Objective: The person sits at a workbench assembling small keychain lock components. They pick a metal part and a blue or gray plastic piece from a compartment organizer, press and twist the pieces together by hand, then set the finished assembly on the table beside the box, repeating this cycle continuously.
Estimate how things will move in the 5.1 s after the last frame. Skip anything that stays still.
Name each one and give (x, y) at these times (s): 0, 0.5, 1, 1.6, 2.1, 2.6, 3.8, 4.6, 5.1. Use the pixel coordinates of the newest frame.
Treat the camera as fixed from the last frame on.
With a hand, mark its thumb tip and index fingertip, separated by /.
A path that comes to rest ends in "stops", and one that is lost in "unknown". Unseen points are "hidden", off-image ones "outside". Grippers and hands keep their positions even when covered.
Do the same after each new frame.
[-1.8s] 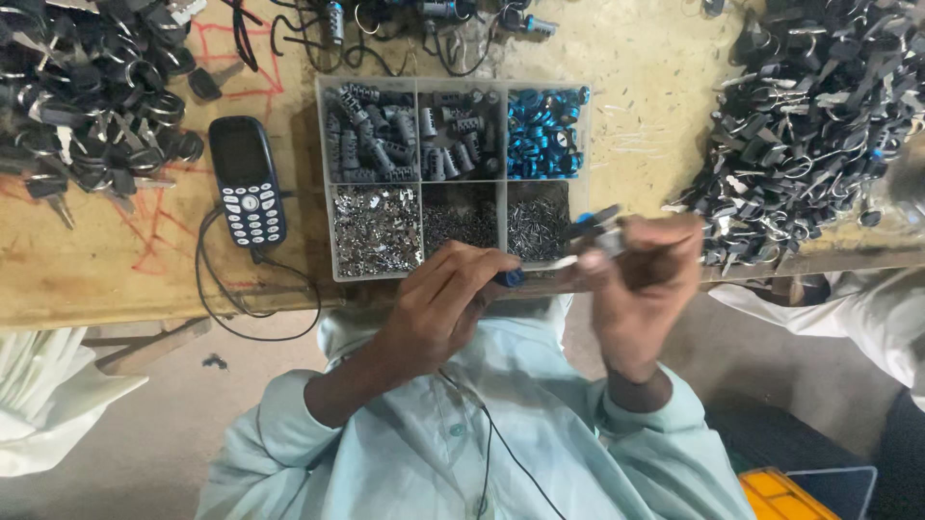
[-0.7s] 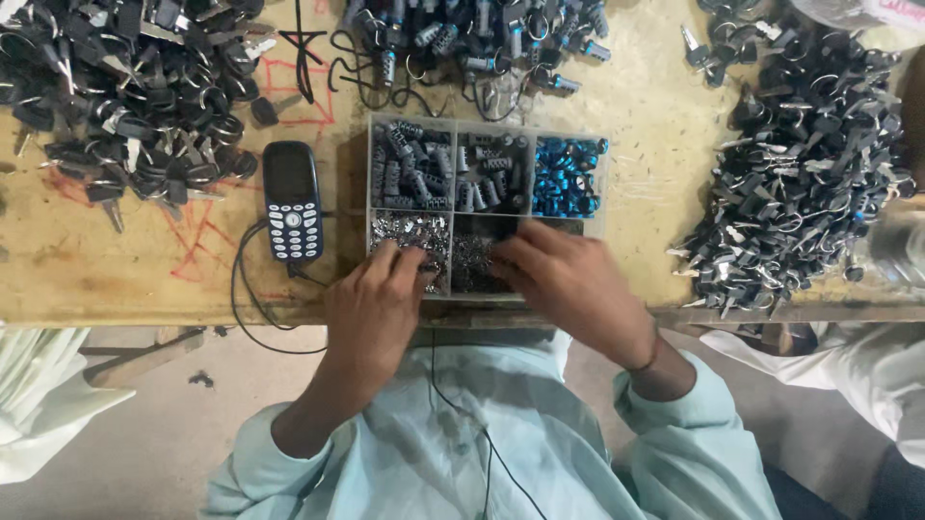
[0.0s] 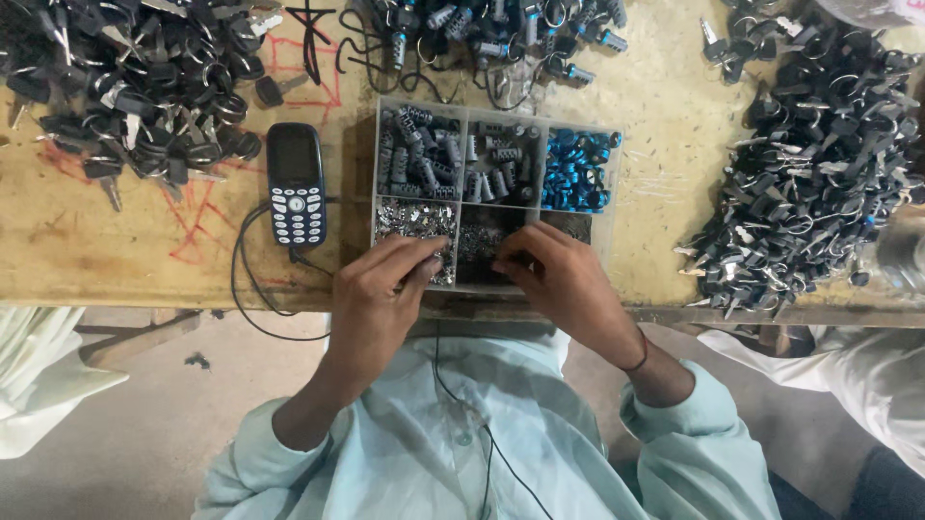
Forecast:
small silver metal part: hidden (439, 269) (446, 272) (430, 257) (502, 276) (527, 283) (531, 289) (512, 309) (499, 300)
left hand: (436, 265)/(439, 241) (428, 257)/(441, 246) (435, 261)/(450, 253) (428, 255)/(423, 246) (491, 281)/(495, 266) (510, 293)/(517, 277) (519, 293)/(528, 285) (501, 317)/(505, 305) (497, 295)/(502, 288)
right hand: (502, 271)/(510, 257) (513, 264)/(513, 255) (510, 259)/(515, 248) (506, 258)/(510, 247) (519, 283)/(511, 283) (530, 286)/(531, 279) (536, 301)/(548, 288) (523, 320)/(525, 311) (524, 159)/(525, 146)

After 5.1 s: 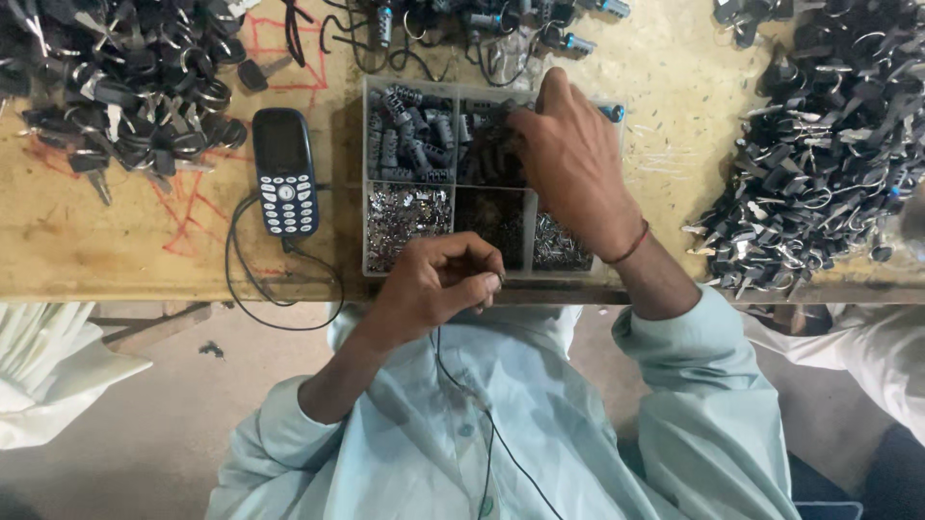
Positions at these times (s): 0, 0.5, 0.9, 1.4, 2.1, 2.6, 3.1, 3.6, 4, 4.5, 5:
bunch of black-headed keys: hidden hidden hidden hidden hidden hidden hidden hidden hidden (735, 241) (819, 219)
gray slotted lock cylinder: hidden hidden (526, 261) (507, 271) (524, 277) (514, 275) (527, 266) (525, 287) (524, 314) (521, 294) (519, 289)
blue lock cap: hidden hidden hidden hidden hidden (617, 121) (555, 264) (526, 294) (530, 319) (527, 298) (527, 291)
left hand: (492, 281)/(498, 273) (491, 287)/(495, 279) (486, 284)/(490, 275) (493, 277)/(487, 273) (518, 291)/(520, 265) (511, 280)/(516, 267) (509, 281)/(528, 266) (520, 316)/(524, 300) (547, 322)/(562, 296) (544, 302)/(565, 279) (546, 292)/(560, 270)
right hand: (520, 137)/(520, 123) (517, 145)/(510, 124) (524, 271)/(511, 239) (538, 271)/(514, 254) (525, 291)/(527, 254) (617, 141)/(620, 132) (565, 274)/(564, 241) (550, 299)/(556, 244) (583, 315)/(576, 273) (743, 240)/(743, 222) (859, 216)/(875, 211)

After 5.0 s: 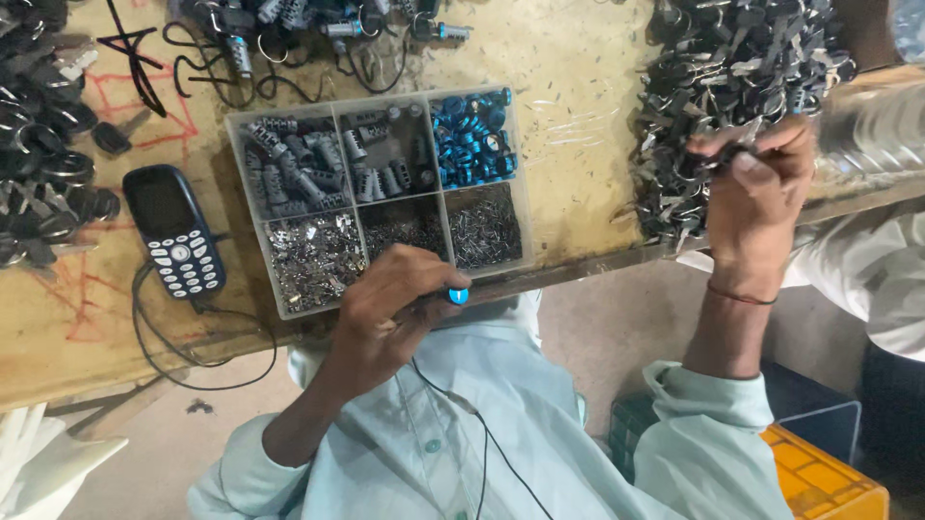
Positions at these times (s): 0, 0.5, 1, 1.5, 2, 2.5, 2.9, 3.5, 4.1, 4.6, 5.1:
bunch of black-headed keys: (727, 159) (554, 281) (497, 321) (559, 160) stops
gray slotted lock cylinder: (449, 295) (454, 289) (472, 323) (576, 123) stops
blue lock cap: (458, 295) (462, 289) (484, 320) (575, 137) stops
small silver metal part: hidden hidden hidden hidden (336, 284) (370, 276) (376, 271) (404, 267) (404, 266) (398, 287) (412, 281)
left hand: (454, 301)/(457, 279) (436, 300)/(443, 269) (479, 330)/(467, 304) (345, 277)/(335, 276) (338, 290)/(320, 274) (367, 281)/(362, 269) (370, 275)/(364, 266) (397, 277)/(395, 262) (389, 284)/(384, 264) (392, 291)/(391, 281) (407, 284)/(404, 275)
right hand: (738, 158)/(754, 149) (529, 258)/(514, 220) (496, 318)/(462, 271) (489, 213)/(490, 192) (405, 266)/(409, 252) (402, 267)/(396, 251) (400, 269)/(396, 251) (423, 256)/(424, 263) (415, 265)/(403, 269) (433, 266)/(432, 251) (501, 233)/(494, 217)

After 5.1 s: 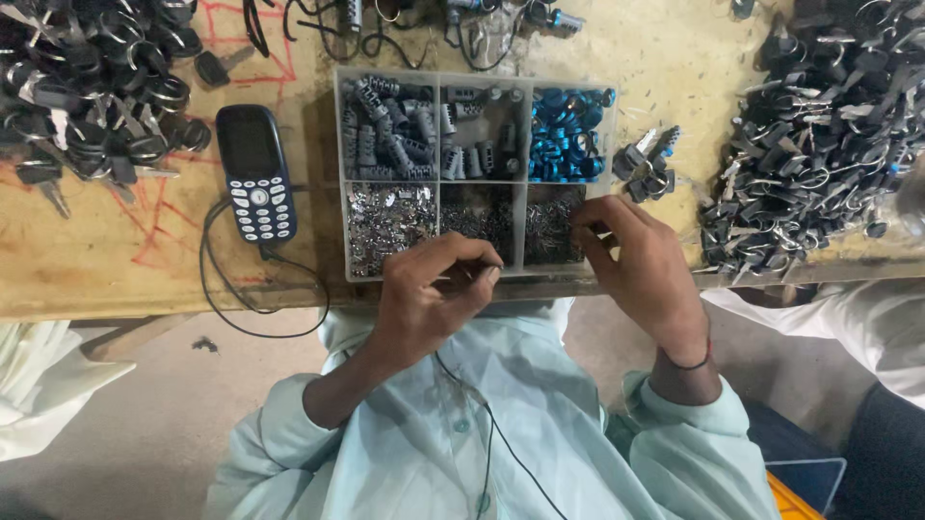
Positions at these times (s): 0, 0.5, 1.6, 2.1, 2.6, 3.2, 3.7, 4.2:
gray slotted lock cylinder: hidden hidden hidden (504, 281) (501, 296) (511, 295) (507, 276) (524, 285)
blue lock cap: hidden hidden hidden hidden hidden hidden (584, 150) (524, 284)
small silver metal part: (497, 269) (511, 279) (479, 298) (485, 293) hidden hidden hidden hidden
left hand: (492, 271)/(490, 262) (500, 285)/(503, 271) (471, 295)/(476, 291) (475, 301)/(475, 296) (493, 309)/(480, 309) (507, 308)/(511, 291) (499, 294)/(507, 283) (511, 321)/(523, 301)
right hand: (585, 237)/(583, 219) (522, 283)/(529, 270) (496, 180)/(495, 154) (501, 300)/(504, 269) (530, 294)/(505, 287) (577, 152)/(580, 136) (587, 151)/(599, 147) (537, 286)/(545, 270)

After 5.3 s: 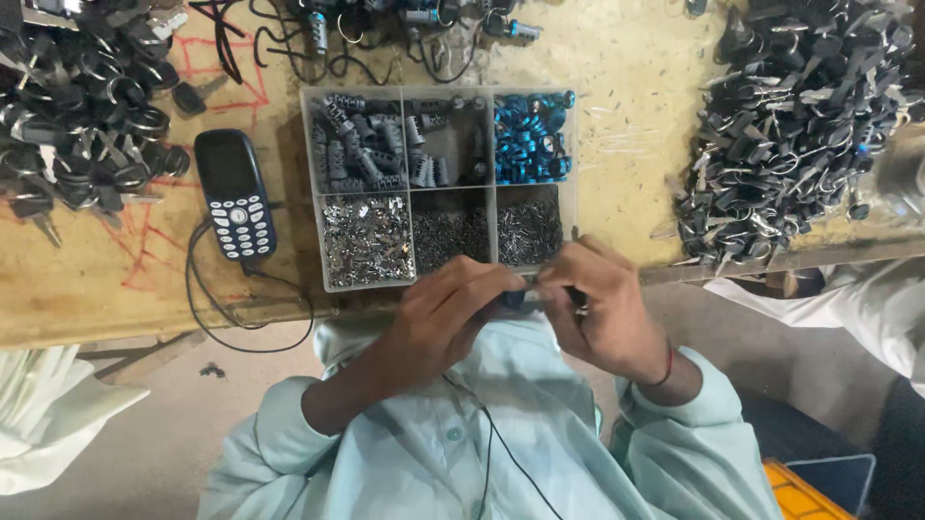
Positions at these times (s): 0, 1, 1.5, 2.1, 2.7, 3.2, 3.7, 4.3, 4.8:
bunch of black-headed keys: (569, 296) (533, 287) (521, 288) (536, 283) (607, 190) stops
small silver metal part: hidden hidden hidden hidden hidden (383, 249) (473, 258) (470, 263) (460, 254)
left hand: (499, 304)/(510, 276) (473, 315)/(491, 269) (501, 302)/(500, 273) (509, 303)/(511, 261) (388, 262)/(379, 260) (383, 262)/(376, 245) (460, 264)/(461, 250) (462, 271)/(464, 267) (455, 264)/(458, 250)
right hand: (550, 285)/(555, 282) (540, 272)/(535, 252) (532, 305)/(509, 244) (546, 299)/(538, 216) (503, 252)/(505, 237) (460, 255)/(472, 242) (488, 260)/(477, 259) (482, 261)/(478, 240) (471, 247)/(467, 237)

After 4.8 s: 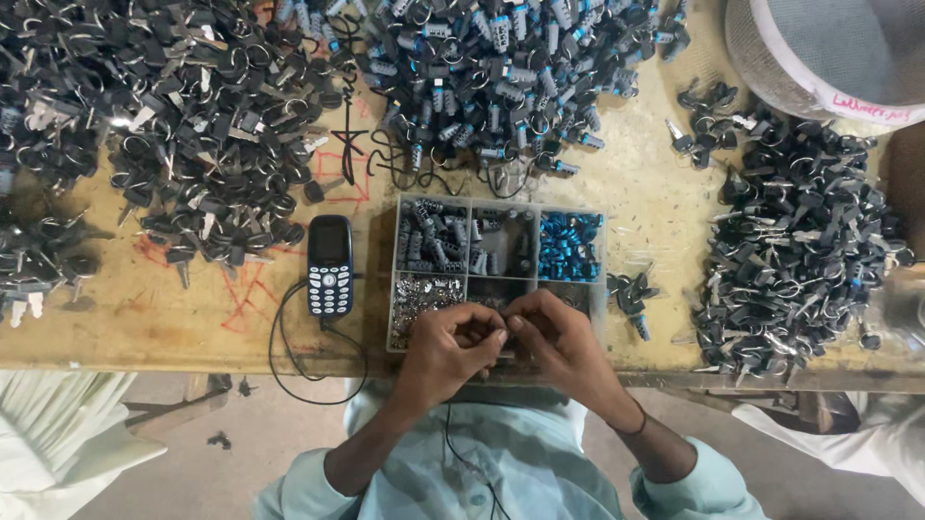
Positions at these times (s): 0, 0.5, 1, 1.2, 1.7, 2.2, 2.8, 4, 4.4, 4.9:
small silver metal part: (506, 328) (496, 331) (515, 339) (519, 341) (536, 345) (537, 365) (511, 370) (472, 311) (453, 314) (441, 322)
left hand: (502, 336)/(504, 325) (492, 335)/(495, 330) (509, 342)/(510, 335) (513, 344)/(513, 339) (524, 345)/(530, 342) (524, 370)/(527, 361) (501, 376)/(505, 367) (461, 316)/(470, 313) (446, 313)/(451, 312) (438, 317)/(441, 320)
right hand: (516, 323)/(513, 315) (559, 332)/(563, 316) (562, 331)/(573, 320) (560, 335)/(568, 321) (547, 355)/(553, 344) (541, 377)/(543, 366) (521, 383)/(521, 370) (587, 304)/(589, 294) (538, 319)/(535, 307) (606, 304)/(606, 302)

